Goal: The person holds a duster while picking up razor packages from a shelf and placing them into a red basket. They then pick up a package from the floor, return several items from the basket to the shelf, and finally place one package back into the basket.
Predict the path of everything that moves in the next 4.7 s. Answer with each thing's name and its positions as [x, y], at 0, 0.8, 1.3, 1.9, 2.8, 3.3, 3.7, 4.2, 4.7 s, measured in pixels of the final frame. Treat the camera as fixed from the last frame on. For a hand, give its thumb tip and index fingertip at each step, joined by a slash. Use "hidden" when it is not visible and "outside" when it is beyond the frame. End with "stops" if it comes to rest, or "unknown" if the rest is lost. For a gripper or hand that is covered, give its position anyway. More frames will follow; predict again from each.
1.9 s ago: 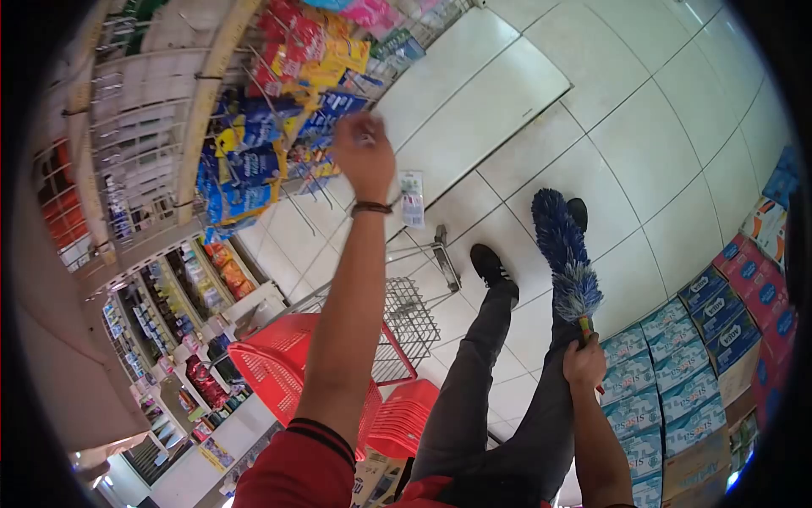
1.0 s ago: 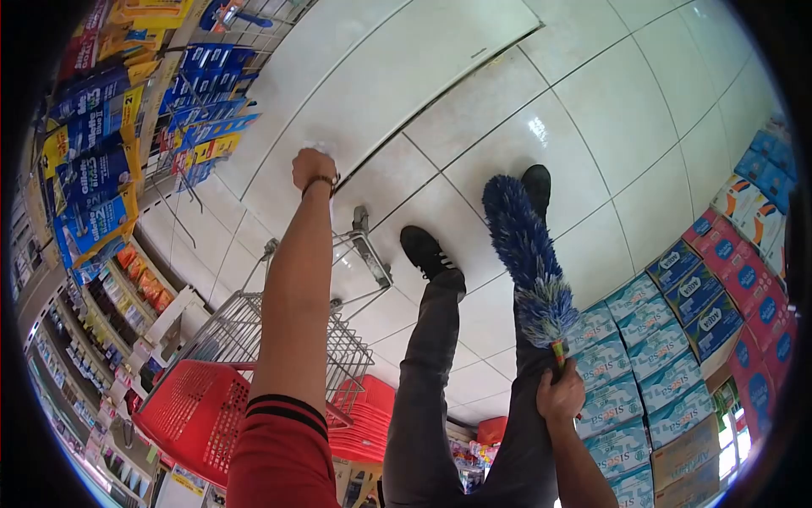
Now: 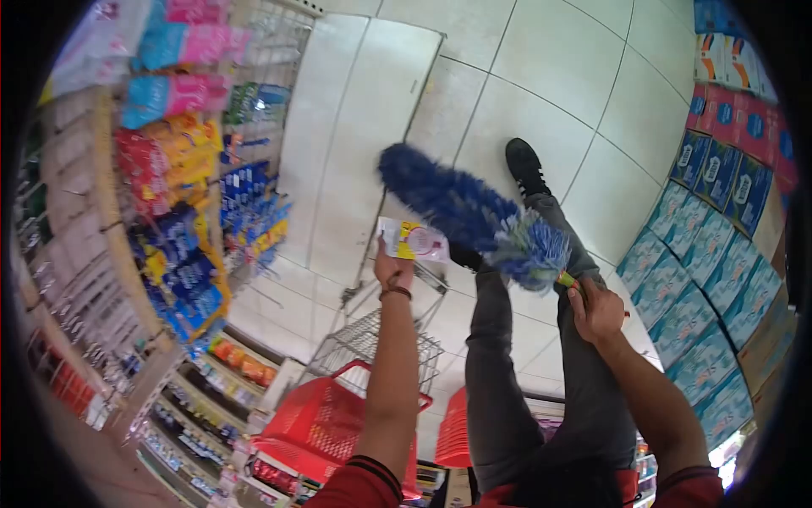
blue fluffy duster: [480, 220] [310, 402] [297, 465] [270, 479] [389, 442] [709, 234] [725, 237] [675, 187] [658, 126]
white, pink and yellow razor package: [414, 240] outside hidden hidden hidden hidden hidden hidden hidden
left hand: [380, 236]/[390, 227] [196, 454]/[182, 422] outside/[237, 501] outside unknown
right hand: [571, 291]/[581, 288] [575, 431]/[580, 410] outside/[577, 489] outside [722, 437]/[748, 362] [731, 301]/[721, 258] [717, 279]/[707, 259] [730, 294]/[726, 288] [777, 223]/[774, 234]

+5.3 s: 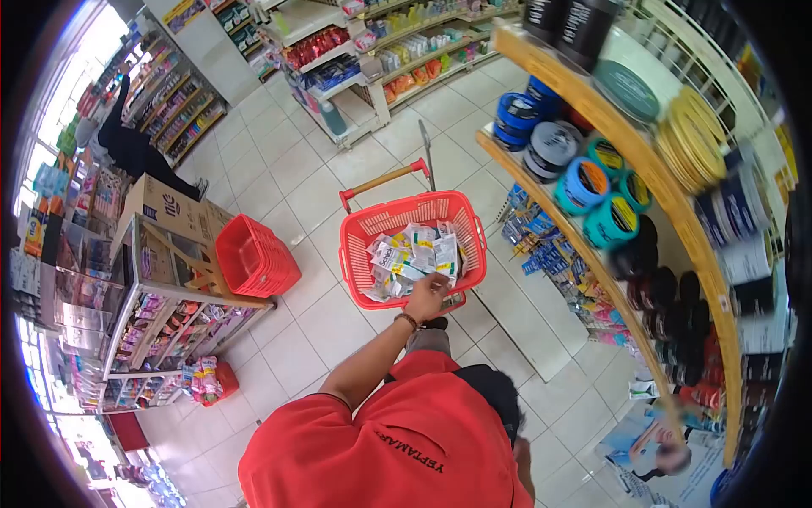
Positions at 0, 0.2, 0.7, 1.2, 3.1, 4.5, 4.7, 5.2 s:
blue fluffy duster: [533, 381] [538, 353] [495, 361] [483, 412] [524, 335] [559, 377] [561, 387] [541, 373]
white, pink and yellow razor package: hidden hidden hidden hidden hidden [581, 319] [591, 334] [576, 327]
left hand: [450, 290]/[448, 285] [426, 285]/[424, 277] [402, 236]/[396, 224] [407, 245]/[403, 236] [536, 280]/[547, 289] [563, 297]/[578, 301] [565, 304]/[583, 308] [569, 295]/[581, 301]
right hand: [518, 427]/[514, 439] [530, 390]/[528, 404] [486, 412]/[485, 427] [446, 447]/[441, 459] [507, 427]/[499, 434] [538, 456]/[528, 464] stops

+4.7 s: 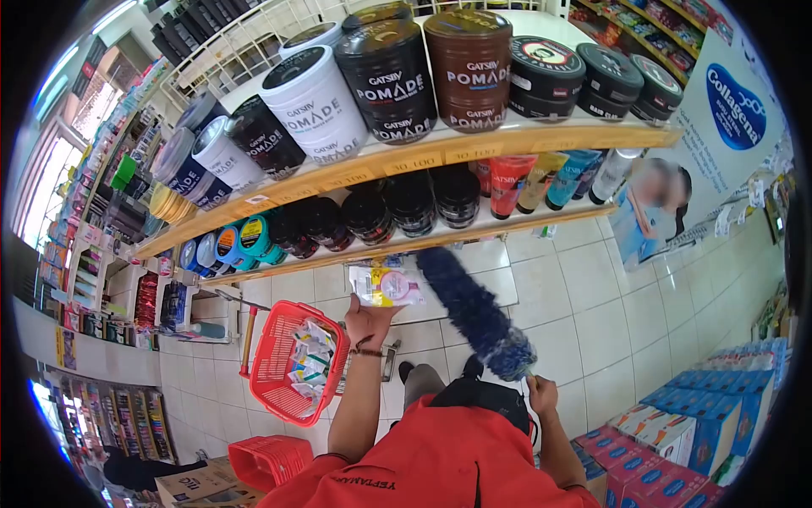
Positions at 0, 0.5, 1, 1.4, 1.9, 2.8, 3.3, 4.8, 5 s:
blue fluffy duster: [477, 315] [431, 335] [442, 318] [421, 321] [426, 329] [440, 307] [474, 315] [412, 357] [435, 359]
white, pink and yellow razor package: [387, 284] [348, 303] [359, 299] [356, 318] [382, 338] [420, 365] [430, 339] stops
left hand: [354, 291]/[371, 275] [337, 289]/[348, 280] [327, 290]/[335, 301] [341, 294]/[351, 299] [350, 300]/[361, 288] [428, 363]/[438, 367] [376, 358]/[375, 357] [289, 364]/[293, 363] [308, 361]/[298, 347]
right hand: [526, 377]/[532, 387] [517, 381]/[524, 391] [521, 370]/[530, 381] [517, 369]/[524, 378] [516, 373]/[527, 381] [517, 362]/[533, 371] [526, 376]/[536, 389] [462, 408]/[476, 419] [478, 410]/[490, 423]

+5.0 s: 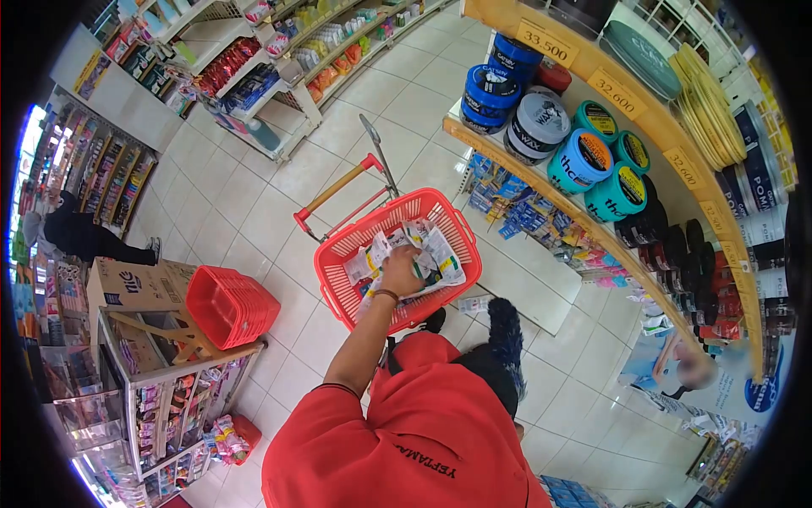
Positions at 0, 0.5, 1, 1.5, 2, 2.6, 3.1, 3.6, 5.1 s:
blue fluffy duster: [505, 345] [525, 360] [515, 364] [520, 371] [504, 363] [476, 385] [468, 375] [481, 331] [559, 354]
white, pink and yellow razor package: [475, 305] [475, 305] [475, 305] [475, 305] [475, 305] [480, 304] [457, 335] [454, 334] [527, 353]
left hand: [419, 274]/[416, 250] [405, 270]/[403, 265] [445, 278]/[447, 270] [414, 279]/[412, 273] [482, 357]/[482, 348] [471, 323]/[472, 318] [454, 344]/[449, 336] [452, 330]/[451, 328] [529, 362]/[538, 356]
right hand: [509, 413]/[506, 429] [510, 417]/[504, 430] [503, 423]/[501, 434] [499, 422]/[495, 432] [495, 414]/[496, 418] [464, 430]/[470, 428] [460, 421]/[466, 419] [486, 398]/[487, 402] [547, 439]/[536, 450]

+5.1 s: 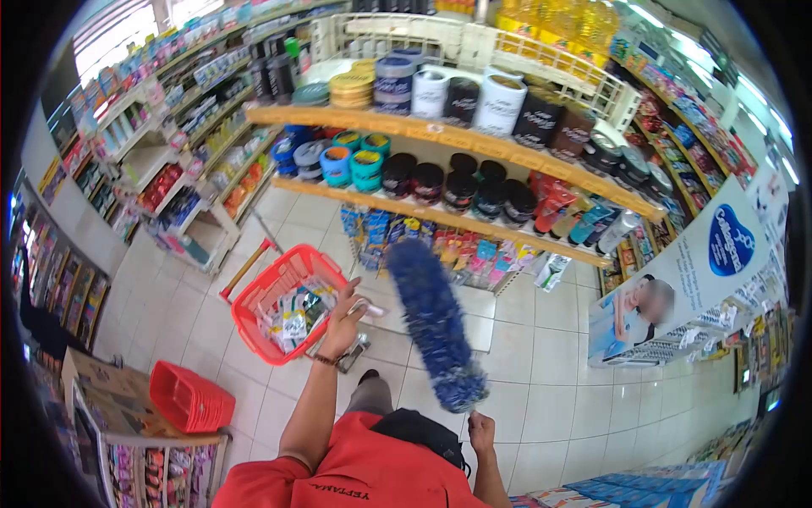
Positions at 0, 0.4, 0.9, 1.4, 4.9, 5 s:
blue fluffy duster: [438, 328] [422, 338] [450, 332] [502, 396] [517, 378] [500, 379]
white, pink and yellow razor package: [368, 309] [365, 296] [431, 292] [513, 288] hidden hidden
left hand: [361, 307]/[368, 302] [362, 288]/[368, 283] [430, 283]/[430, 280] [526, 261]/[519, 255] unknown
right hand: [474, 412]/[471, 429] [472, 408]/[473, 423] [468, 401]/[463, 417] [481, 436]/[467, 449] [499, 420]/[491, 437] [486, 418]/[484, 433]

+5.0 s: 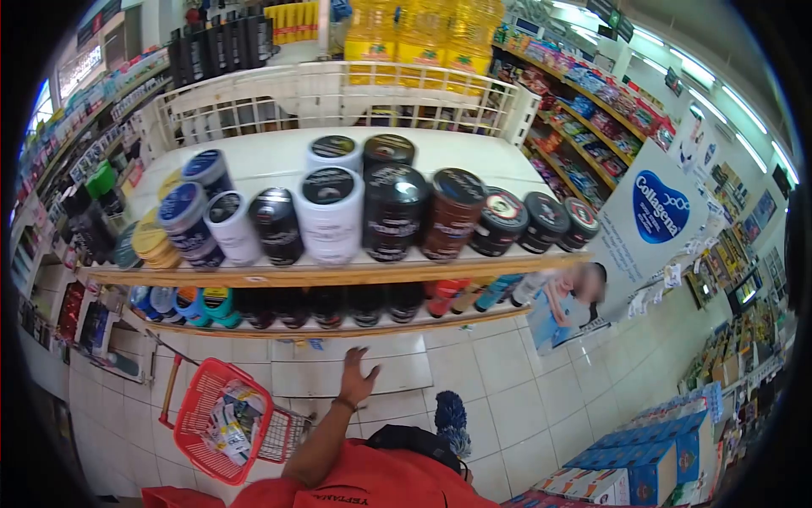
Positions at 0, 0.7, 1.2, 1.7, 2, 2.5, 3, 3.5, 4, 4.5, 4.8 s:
blue fluffy duster: [452, 423] [355, 405] [361, 425] [351, 412] [309, 393] [268, 391] [248, 396] [301, 380] [263, 389] [241, 394] [266, 372]
white and yellow package with green razor: hidden hidden hidden [219, 405] [209, 399] [215, 385] [216, 376] [217, 368] [213, 389] [196, 395] [198, 380]
left hand: [378, 368]/[367, 348] [236, 419]/[221, 418] [226, 414]/[220, 413] [221, 414]/[223, 407] [212, 405]/[214, 398] [204, 378]/[217, 367] [212, 371]/[222, 361] [200, 366]/[208, 356] [202, 384]/[207, 381] [189, 390]/[195, 379] [175, 385]/[181, 374]
right hand: [452, 464]/[457, 474] [379, 441]/[398, 445] [383, 459]/[402, 462] [377, 451]/[394, 457] [361, 451]/[376, 456] [340, 442]/[355, 444] [326, 436]/[342, 441] [351, 437]/[363, 449] [332, 434]/[346, 439] [317, 425]/[330, 431] [325, 417]/[337, 425]

